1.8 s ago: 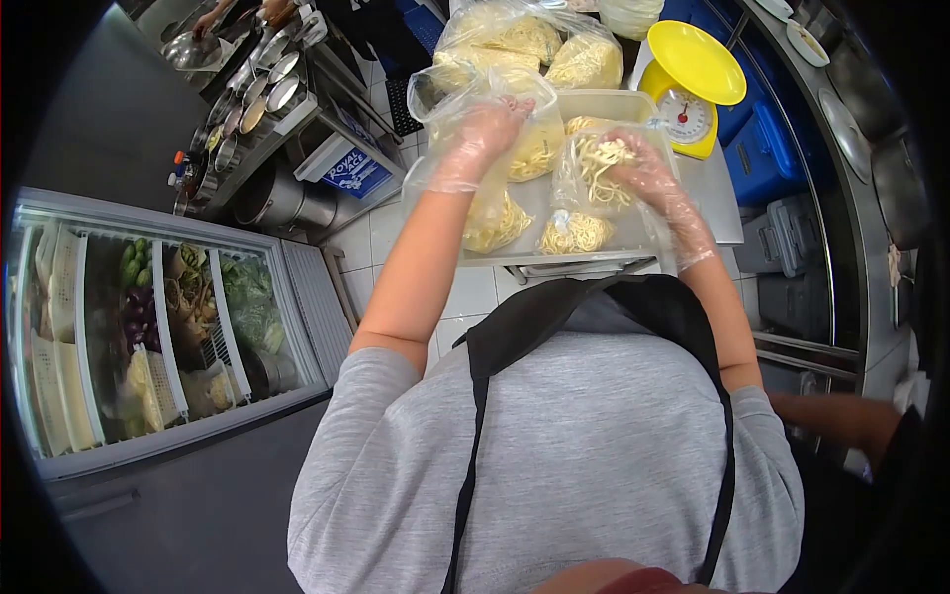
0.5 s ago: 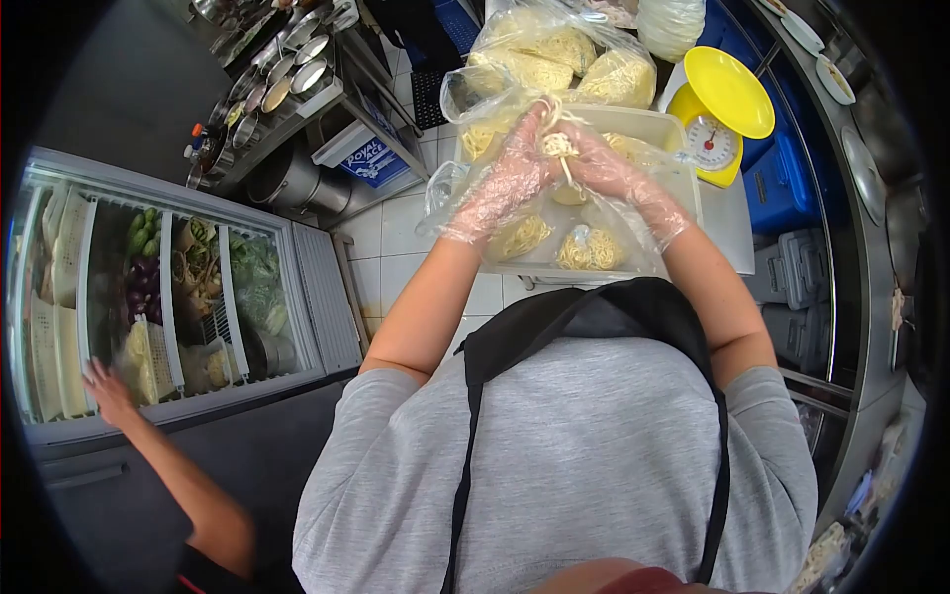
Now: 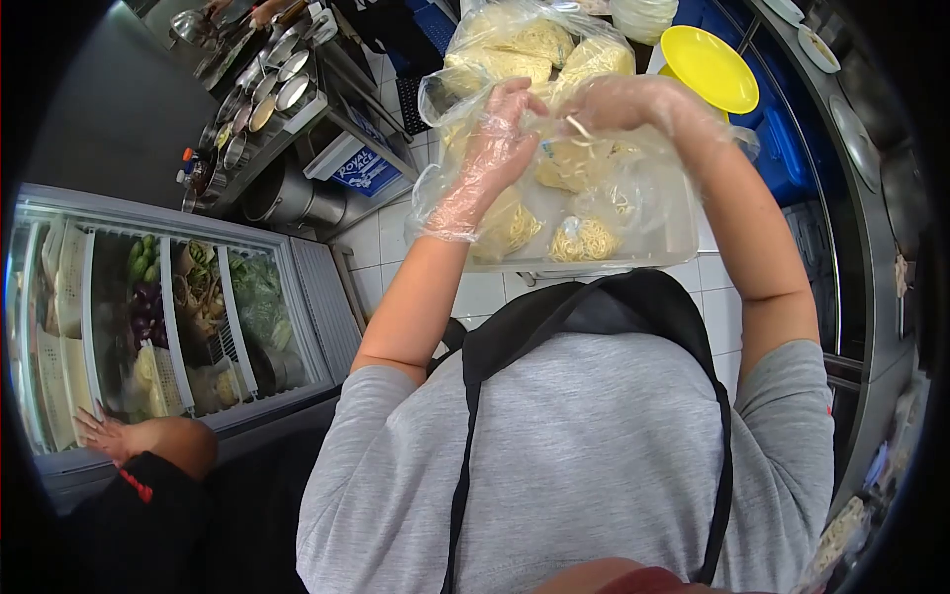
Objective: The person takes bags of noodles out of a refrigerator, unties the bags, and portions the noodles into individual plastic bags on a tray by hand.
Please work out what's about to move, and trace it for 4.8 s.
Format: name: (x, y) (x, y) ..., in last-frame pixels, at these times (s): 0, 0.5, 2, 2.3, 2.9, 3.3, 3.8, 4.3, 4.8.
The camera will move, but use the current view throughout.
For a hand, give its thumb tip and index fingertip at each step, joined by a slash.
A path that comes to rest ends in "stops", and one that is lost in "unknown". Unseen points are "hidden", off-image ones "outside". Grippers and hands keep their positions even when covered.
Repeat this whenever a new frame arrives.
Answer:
clear portion bag of thick noodles: (555, 157) (556, 151) (569, 143) (564, 148) (563, 156) (569, 150) (568, 142) (669, 76) (747, 74)
left hand: (525, 132)/(540, 103) (531, 140)/(542, 124) (528, 145)/(547, 100) (519, 163)/(532, 111) (534, 153)/(526, 84) (532, 151)/(545, 107) (538, 133)/(545, 110) outside (731, 18)/(724, 7)
right hand: (578, 131)/(571, 127) (569, 150)/(545, 106) (538, 209)/(531, 204) (544, 206)/(538, 206) (570, 113)/(539, 89) (590, 81)/(573, 64) (637, 191)/(635, 183) (610, 220)/(598, 196) (612, 221)/(602, 197)

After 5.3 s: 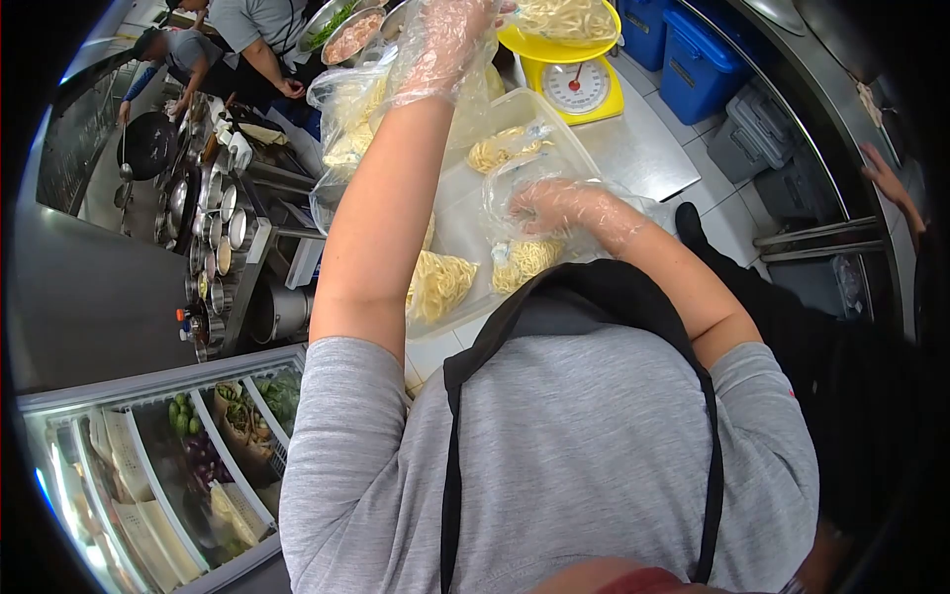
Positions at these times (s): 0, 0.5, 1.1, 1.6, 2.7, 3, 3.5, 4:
clear portion bag of thick noodles: (561, 18) (445, 136) (455, 186) (446, 192) (546, 15) (544, 16) (550, 21) (440, 132)
left hand: outside (381, 48)/(387, 38) (389, 184)/(385, 188) (378, 209)/(375, 167) outside outside outside (383, 100)/(399, 69)
right hand: (532, 231)/(518, 211) (531, 166)/(530, 160) (548, 205)/(541, 203) (409, 160)/(393, 146) (534, 233)/(529, 217) (540, 233)/(532, 216) (537, 233)/(529, 217) (540, 196)/(534, 174)

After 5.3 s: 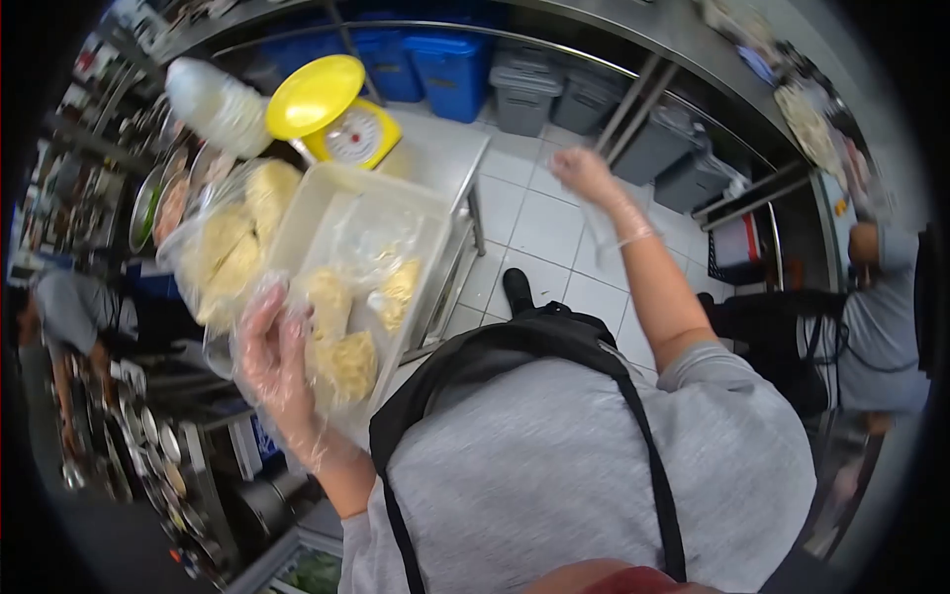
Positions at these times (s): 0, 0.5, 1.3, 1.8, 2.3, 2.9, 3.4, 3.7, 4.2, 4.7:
small knotted bag of thin noodles: (396, 293) (396, 293) (396, 293) (396, 293) (396, 293) (396, 293) (389, 296) (375, 277) (367, 131) (393, 169)
small knotted bag of noodles: hidden (645, 269) (728, 189) hidden hidden hidden hidden hidden hidden hidden
left hand: (294, 320)/(272, 292) (482, 203)/(465, 180) (633, 128)/(622, 117) (622, 130)/(610, 121) (548, 195)/(530, 181) (364, 411)/(348, 400) (315, 399)/(301, 386) (304, 398)/(286, 388) (308, 422)/(289, 415) (303, 404)/(277, 396)
right hand: (553, 167)/(556, 166) (667, 253)/(666, 251) (744, 148)/(746, 155) (738, 150)/(739, 145) (579, 110)/(579, 113) (379, 264)/(321, 261) (402, 293)/(372, 301) (395, 271)/(353, 284) (372, 143)/(355, 126) (362, 247)/(310, 251)

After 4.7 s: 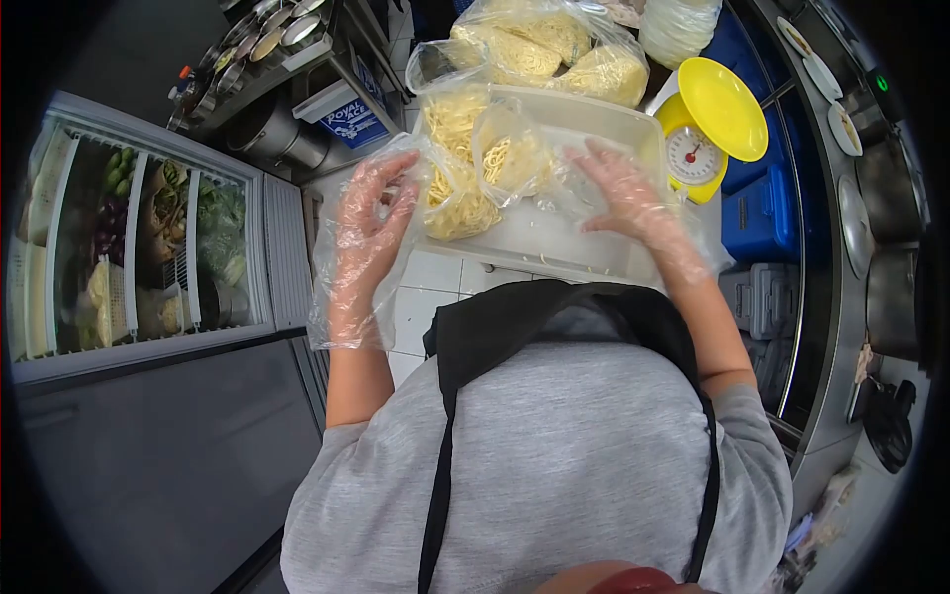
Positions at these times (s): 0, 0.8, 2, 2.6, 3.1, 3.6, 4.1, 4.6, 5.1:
clear portion bag of thick noodles: (515, 159) (515, 159) (515, 159) (515, 159) (515, 159) (515, 159) (515, 164) (564, 102) (707, 77)
opened crumpled clear noodle bag: (591, 193) (728, 347) (723, 465) hidden hidden hidden hidden hidden hidden
left hand: (415, 192)/(414, 159) (599, 245)/(622, 229) (743, 388)/(751, 367) (627, 406)/(627, 391) (592, 403)/(588, 388) (428, 357)/(422, 342) (501, 157)/(495, 141) (556, 60)/(559, 54) (482, 64)/(480, 45)
right hand: (593, 202)/(579, 148) (755, 368)/(755, 358) (749, 466)/(751, 468) (733, 447)/(736, 450) (734, 459)/(738, 464) (622, 377)/(619, 373) (542, 200)/(528, 160) (624, 95)/(633, 64) (749, 47)/(743, 27)

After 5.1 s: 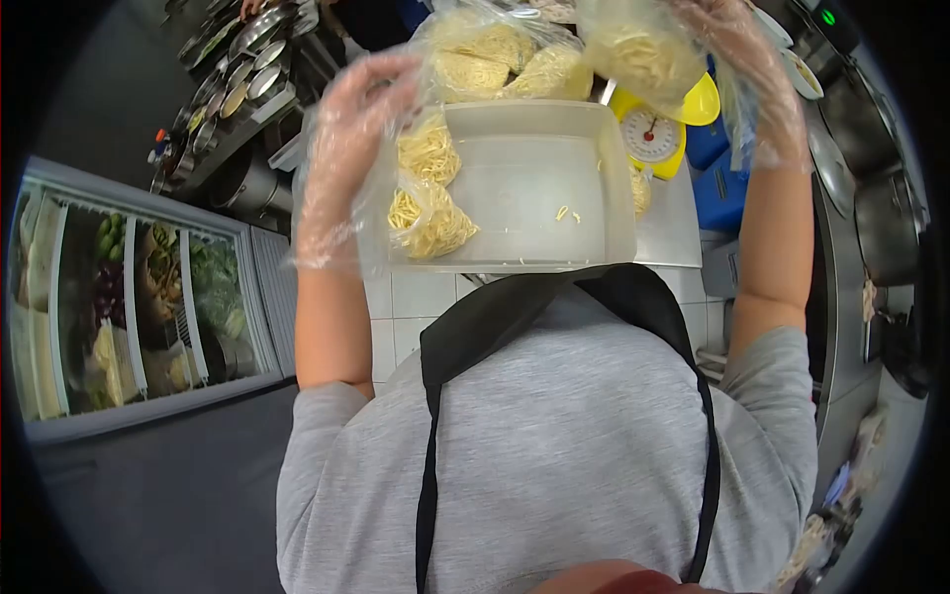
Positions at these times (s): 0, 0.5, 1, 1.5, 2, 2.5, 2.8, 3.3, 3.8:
clear portion bag of thick noodles: (641, 52) (680, 69) (674, 95) (660, 98) (645, 93) (502, 189) (518, 176) (504, 172) (511, 188)
left hand: (416, 86)/(414, 69) (406, 159)/(406, 148) (431, 167)/(430, 156) (433, 174)/(430, 166) (476, 163)/(451, 118) (499, 154)/(488, 141) (508, 196)/(509, 152) (461, 134)/(484, 139) (477, 136)/(504, 130)
right hand: (663, 9)/outside (700, 50)/(700, 33) (708, 111)/(710, 47) (702, 151)/(714, 59) (665, 25)/(661, 23) (521, 169)/(518, 135) (507, 172)/(488, 145) (531, 170)/(519, 144) (512, 181)/(506, 167)

